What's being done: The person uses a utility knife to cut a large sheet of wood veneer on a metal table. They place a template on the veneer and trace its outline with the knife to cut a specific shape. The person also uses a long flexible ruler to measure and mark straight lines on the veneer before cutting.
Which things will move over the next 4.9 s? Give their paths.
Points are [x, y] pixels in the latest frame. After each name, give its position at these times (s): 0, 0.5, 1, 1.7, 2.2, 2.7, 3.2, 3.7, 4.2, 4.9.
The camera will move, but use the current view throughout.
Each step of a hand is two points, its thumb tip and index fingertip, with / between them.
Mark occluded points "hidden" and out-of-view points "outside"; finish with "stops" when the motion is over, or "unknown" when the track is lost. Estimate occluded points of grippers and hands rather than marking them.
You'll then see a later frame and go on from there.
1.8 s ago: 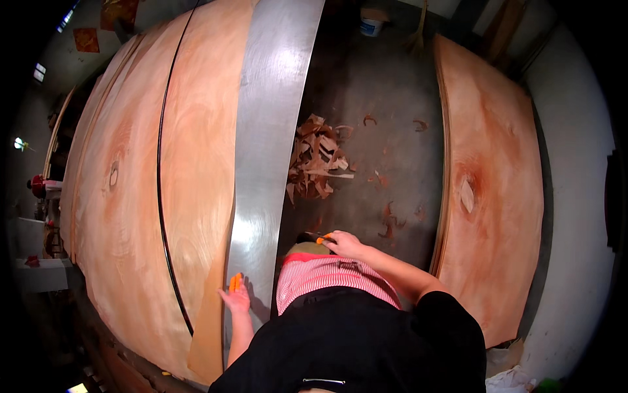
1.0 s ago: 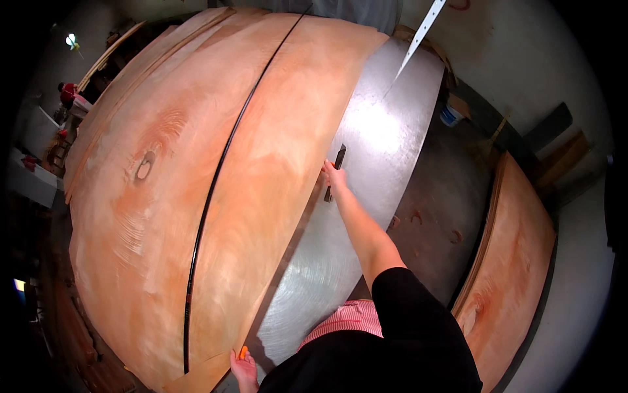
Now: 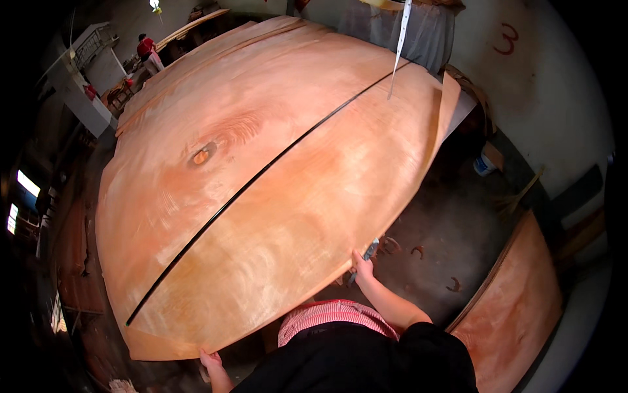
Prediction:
utility knife: [366, 257] [402, 305] [359, 286] [288, 188] [313, 197] [313, 223] [304, 250] [309, 281] [270, 316] [186, 304]
large veneer sheet with knot hole: [226, 162] [242, 190] [235, 183] [226, 173] [221, 191] [224, 196] [243, 180] stops
long black flexible ruler rod: [267, 167] [297, 215] [320, 273] [291, 258] [274, 253] [255, 230] [210, 150] stops
left hand: [199, 347]/[204, 343] [249, 369]/[271, 374] [242, 318]/[255, 311] [181, 301]/[192, 294] [186, 306]/[196, 296] [190, 260]/[198, 257] [193, 266]/[200, 259] [266, 342]/[272, 338] [300, 381]/[304, 377] [295, 370]/[297, 371]
right hand: [355, 251]/[355, 253] [397, 294]/[394, 298] [350, 288]/[349, 288] [296, 186]/[289, 177] [321, 193]/[309, 181] [319, 227]/[310, 210] [311, 252]/[297, 239] [320, 280]/[300, 275] [273, 311]/[256, 311] [180, 307]/[176, 297]

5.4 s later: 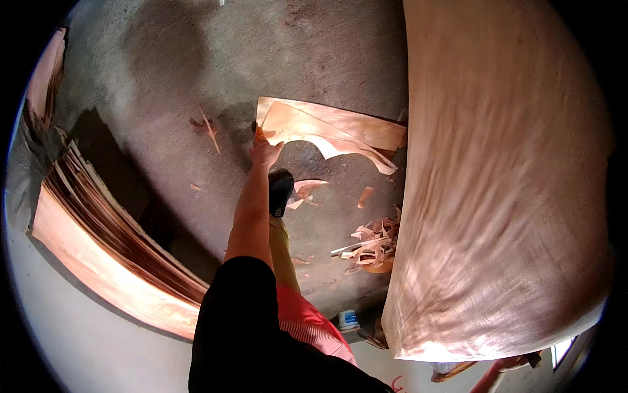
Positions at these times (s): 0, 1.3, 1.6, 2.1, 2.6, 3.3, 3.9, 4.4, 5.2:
utility knife: hidden [538, 329] [535, 312] outside outside outside [386, 392] [326, 371] [325, 389]
scalloped veneer template piece: [329, 128] [319, 212] [268, 363] outside outside outside outside outside [484, 385]
narrow jagged veneer offcut: hidden hidden hidden hidden hidden hidden [390, 381] [357, 346] [346, 347]
left hand: [279, 144]/[263, 132] [294, 233]/[285, 219] [308, 341]/[310, 330] outside outside outside outside outside [577, 315]/[577, 308]
right hand: [533, 342]/[552, 327] [542, 333]/[559, 312] [542, 313]/[558, 304] outside outside outside [390, 392]/[388, 389] [333, 371]/[329, 367] [330, 388]/[322, 386]

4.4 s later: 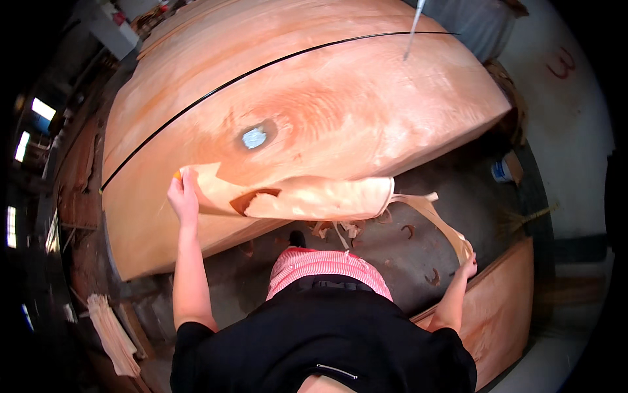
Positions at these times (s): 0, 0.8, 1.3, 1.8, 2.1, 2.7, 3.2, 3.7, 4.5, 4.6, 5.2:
utility knife: [472, 261] [489, 273] [479, 183] [301, 146] [285, 132] [349, 125] [472, 273] [316, 140] [292, 109] [302, 124] [305, 135]
scalloped veneer template piece: [304, 198] [232, 169] [223, 154] [222, 159] [217, 163] [226, 161] [227, 152] [225, 140] [224, 122] [224, 145] [238, 149]
narrow jagged veneer offcut: [437, 216] [423, 239] [413, 179] [352, 123] [352, 123] [358, 120] [443, 194] hidden hidden hidden hidden
left hand: [186, 172]/[190, 173] [148, 154]/[151, 155] [157, 157]/[154, 162] [269, 158]/[264, 141] [275, 161]/[270, 144] [275, 162]/[270, 145] [239, 164]/[238, 154] [234, 138]/[230, 139] [206, 146]/[210, 133] [220, 155]/[223, 143] [241, 162]/[232, 147]
right hand: [474, 251]/[468, 255] [487, 264]/[484, 275] [474, 173]/[478, 183] [298, 147]/[305, 141] [280, 137]/[292, 136] [341, 129]/[341, 131] [464, 252]/[467, 263] [309, 145]/[311, 141] [283, 112]/[286, 119] [294, 128]/[299, 134] [298, 141]/[307, 141]

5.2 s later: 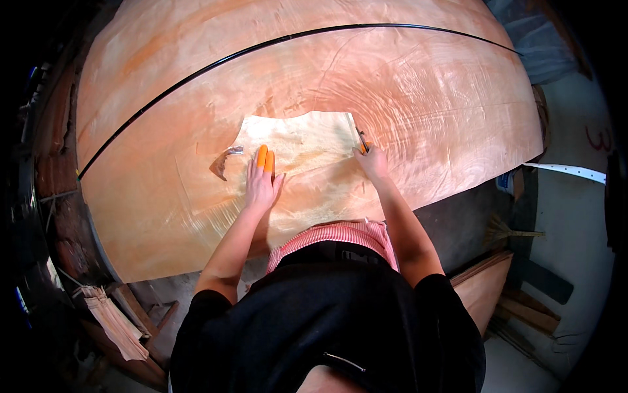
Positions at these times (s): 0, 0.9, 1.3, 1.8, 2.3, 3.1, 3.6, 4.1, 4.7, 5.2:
utility knife: [364, 143] [292, 161] [312, 174] [353, 151] [364, 132] [307, 122] [333, 117] [361, 157] stops
scalloped veneer template piece: [275, 150] [263, 153] [272, 151] [274, 150] [264, 155] [263, 157] [266, 154] [274, 153] stops
left hand: [282, 174]/[270, 153] [270, 157]/[258, 142] [284, 158]/[258, 142] [284, 161]/[258, 143] [285, 159]/[258, 142] [286, 160]/[259, 143] [310, 148]/[307, 128] [311, 149]/[308, 128] unknown
right hand: [355, 151]/[364, 150] [307, 175]/[307, 173] [330, 185]/[328, 179] [374, 142]/[369, 144] [383, 119]/[361, 128] [323, 112]/[324, 110] [357, 117]/[345, 115] [367, 170]/[372, 173] [367, 178]/[372, 174] [367, 170]/[370, 172]

